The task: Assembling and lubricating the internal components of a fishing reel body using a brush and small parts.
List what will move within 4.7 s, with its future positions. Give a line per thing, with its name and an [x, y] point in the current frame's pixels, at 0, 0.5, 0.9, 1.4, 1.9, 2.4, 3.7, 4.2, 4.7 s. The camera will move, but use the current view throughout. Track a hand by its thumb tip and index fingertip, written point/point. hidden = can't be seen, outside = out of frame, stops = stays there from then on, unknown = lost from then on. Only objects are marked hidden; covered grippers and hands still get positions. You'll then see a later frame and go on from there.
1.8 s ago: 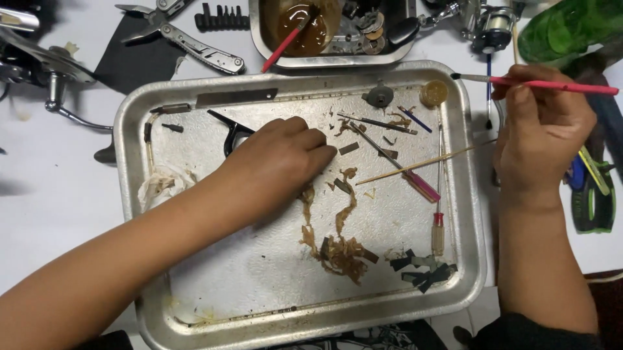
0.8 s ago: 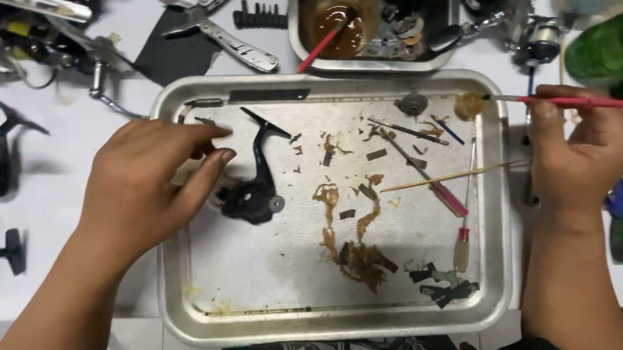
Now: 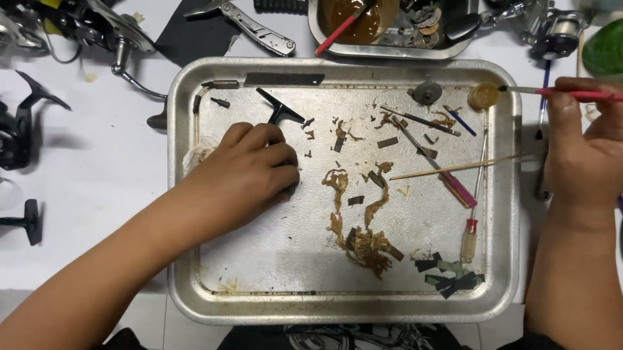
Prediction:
pink-handled paintbrush: [574, 94] [565, 91] [544, 94] [539, 97] [551, 91] [543, 92] [555, 114] [557, 114] [546, 123]
small grey metal gear: [363, 121] [426, 67] [437, 73] [433, 72] [431, 69] [432, 68] [443, 87] stops
left hand: [287, 190]/[281, 186] [416, 87]/[436, 57] [426, 89]/[445, 59] [421, 88]/[441, 57] [422, 84]/[438, 56] [422, 82]/[440, 55] [431, 99]/[452, 74] [434, 100]/[454, 76] [436, 100]/[455, 76]
right hand: [561, 94]/[573, 87] [550, 89]/[550, 85] [523, 92]/[522, 92] [522, 93]/[520, 93] [537, 87]/[535, 91] [529, 88]/[529, 90] [539, 111]/[540, 100] [538, 112]/[541, 103] [526, 118]/[523, 111]

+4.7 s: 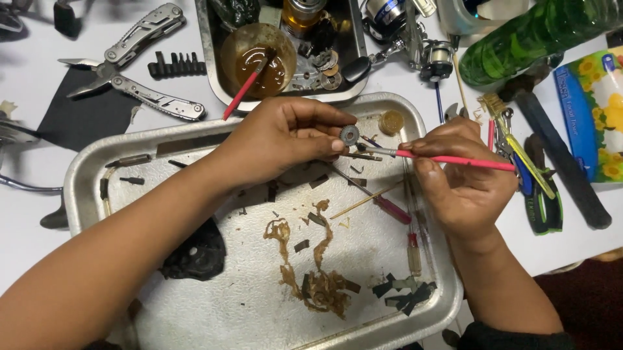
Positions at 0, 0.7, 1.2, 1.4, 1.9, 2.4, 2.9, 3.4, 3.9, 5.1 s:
right hand: [418, 156]/[416, 148] [418, 149]/[418, 141] [412, 152]/[411, 141] [416, 152]/[415, 141] [411, 157]/[410, 147] [410, 161]/[407, 151] [411, 165]/[408, 159] [416, 159]/[416, 151] [422, 150]/[421, 144] [418, 157]/[413, 152]

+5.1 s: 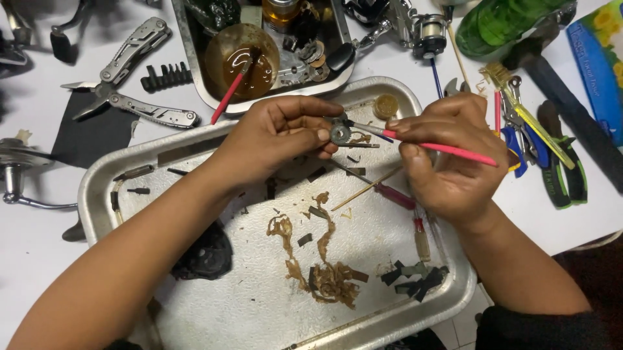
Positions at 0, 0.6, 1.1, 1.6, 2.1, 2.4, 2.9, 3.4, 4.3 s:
pink-handled paintbrush: [421, 142] [408, 158] [411, 155] [410, 155] [412, 146] [415, 148] [427, 149] [426, 150] [421, 159]
right hand: [407, 142]/[403, 136] [393, 157]/[390, 151] [395, 156]/[395, 150] [392, 155]/[394, 146] [400, 145]/[400, 139] [402, 148]/[402, 144] [413, 148]/[411, 140] [406, 150]/[403, 144] [403, 157]/[402, 151]

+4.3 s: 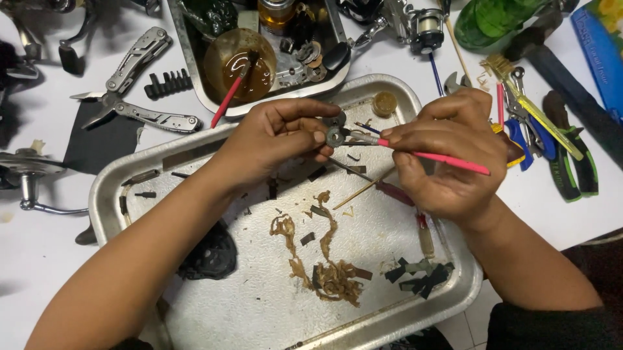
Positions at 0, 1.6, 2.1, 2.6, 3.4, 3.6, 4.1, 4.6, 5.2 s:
pink-handled paintbrush: [416, 153] hidden hidden hidden [472, 103] [469, 102] [461, 103] [459, 104] [456, 105]
small grey metal gear: [335, 137] hidden [208, 265] [220, 257] [307, 189] [307, 184] stops
black fishing reel body: [211, 250] [211, 250] [198, 255] [204, 250] [293, 181] [293, 177] [294, 173] stops
left hand: [322, 136]/[339, 114] [208, 267]/[205, 279] [178, 279]/[197, 254] [197, 283]/[206, 245] [293, 221]/[291, 186] [292, 217]/[288, 183] [287, 206]/[293, 184] [269, 201]/[306, 183] [281, 209]/[302, 183]

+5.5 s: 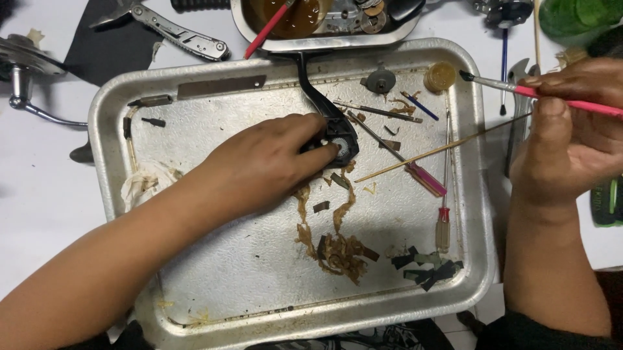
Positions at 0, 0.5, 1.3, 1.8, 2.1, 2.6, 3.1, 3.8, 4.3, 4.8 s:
pink-handled paintbrush: [548, 97] [545, 100] [422, 147] [377, 140] stops
left hand: [305, 168]/[333, 150] [311, 172]/[333, 150] [292, 170]/[326, 154] [291, 173]/[316, 157] [294, 175]/[322, 156] [292, 173]/[321, 151] [297, 170]/[316, 151] [297, 169]/[315, 152] [292, 166]/[308, 157] [293, 167]/[308, 157]
right hand: [550, 89]/[552, 85] [543, 91]/[557, 89] [390, 157]/[399, 141] [373, 167]/[352, 151] [368, 148]/[349, 149] [364, 156]/[349, 151] [368, 155]/[343, 154] [362, 158]/[340, 147] [357, 153]/[345, 140] [356, 155]/[347, 150]

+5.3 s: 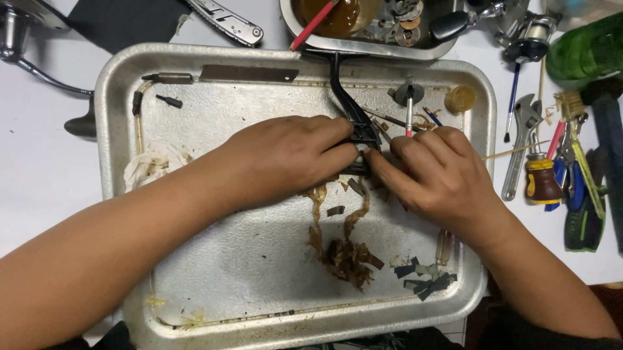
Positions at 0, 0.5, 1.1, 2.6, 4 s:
pink-handled paintbrush: [408, 146] [424, 150] [563, 103] [428, 167] [410, 177]
left hand: [315, 164]/[337, 156] [320, 167]/[338, 157] [318, 171]/[347, 151] [330, 174]/[348, 154] [327, 171]/[348, 153]
right hand: [386, 151]/[373, 150] [403, 165]/[397, 147] [557, 92]/[558, 76] [409, 172]/[414, 149] [388, 178]/[391, 160]

